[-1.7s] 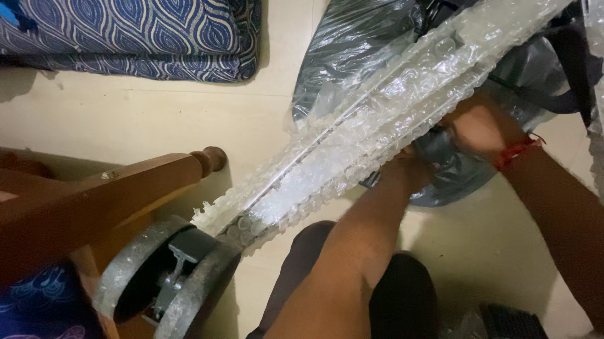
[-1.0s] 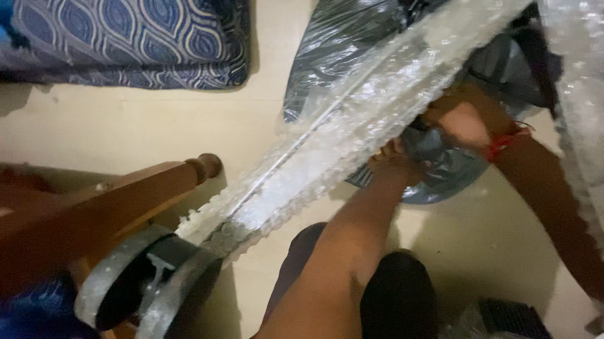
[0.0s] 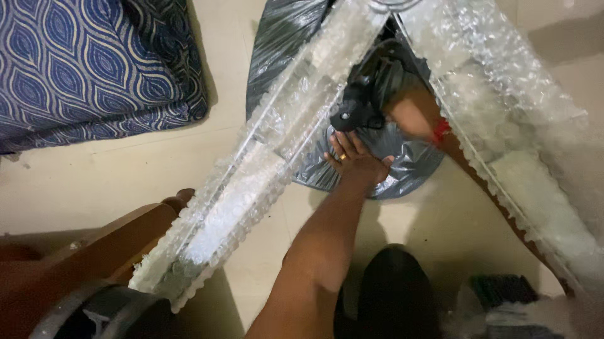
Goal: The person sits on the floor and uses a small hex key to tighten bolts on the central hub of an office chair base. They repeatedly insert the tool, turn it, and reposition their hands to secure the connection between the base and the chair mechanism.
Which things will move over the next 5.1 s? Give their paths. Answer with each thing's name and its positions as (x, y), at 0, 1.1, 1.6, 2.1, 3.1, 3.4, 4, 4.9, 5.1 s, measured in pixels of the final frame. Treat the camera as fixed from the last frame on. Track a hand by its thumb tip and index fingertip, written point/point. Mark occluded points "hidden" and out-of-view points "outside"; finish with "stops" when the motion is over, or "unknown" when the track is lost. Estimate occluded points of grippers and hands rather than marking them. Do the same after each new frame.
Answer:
small metal hex key: hidden hidden (381, 126) (366, 141) (374, 127) (374, 144) (410, 143) (386, 136) (394, 136)
left hand: (392, 155)/(348, 128) (392, 156)/(349, 130) (392, 161)/(351, 131) (388, 163)/(361, 133) (392, 164)/(352, 131) stops
right hand: (393, 117)/(386, 114) (394, 118)/(388, 113) (382, 127)/(383, 126) (373, 121)/(372, 121) (366, 126)/(372, 123) (380, 140)/(383, 139) (420, 131)/(415, 125) (380, 135)/(383, 127) (387, 136)/(390, 131)

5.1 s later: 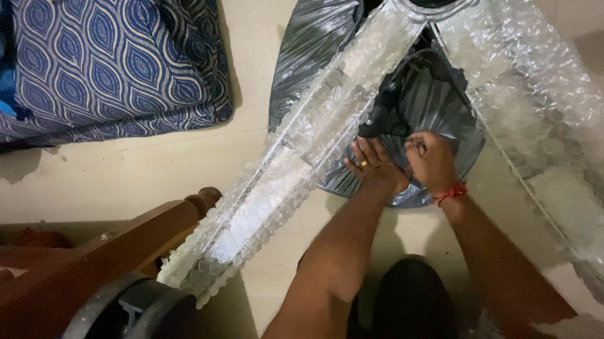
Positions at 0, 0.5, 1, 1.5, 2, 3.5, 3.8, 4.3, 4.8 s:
small metal hex key: (415, 144) (409, 142) (402, 136) (422, 154) (424, 163) hidden hidden hidden hidden
left hand: (408, 171)/(371, 138) (410, 168)/(371, 139) (410, 166)/(371, 138) (414, 169)/(371, 139) (416, 167)/(370, 138) (423, 170)/(407, 154) (421, 170)/(402, 153) (421, 169)/(396, 151) (417, 172)/(383, 148)
right hand: (409, 144)/(411, 139) (405, 141)/(404, 128) (404, 141)/(401, 130) (417, 151)/(417, 146) (417, 161)/(422, 154) (413, 144)/(416, 136) (409, 147)/(413, 130) (408, 141)/(407, 131) (406, 118)/(412, 113)

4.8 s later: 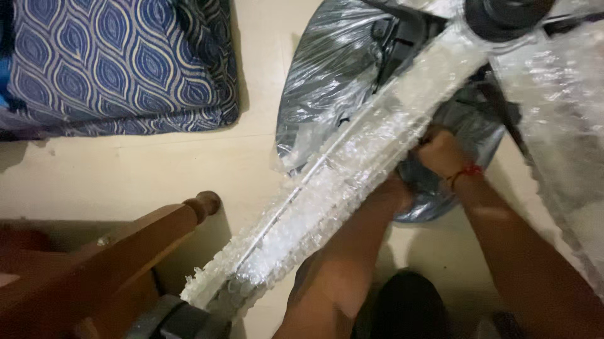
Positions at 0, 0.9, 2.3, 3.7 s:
small metal hex key: hidden hidden (448, 224) outside
left hand: (421, 195)/(388, 170) (422, 198)/(384, 163) (420, 199)/(377, 157) (430, 335)/(432, 332)
right hand: (413, 144)/(419, 139) (415, 157)/(414, 146) (437, 218)/(441, 215) outside

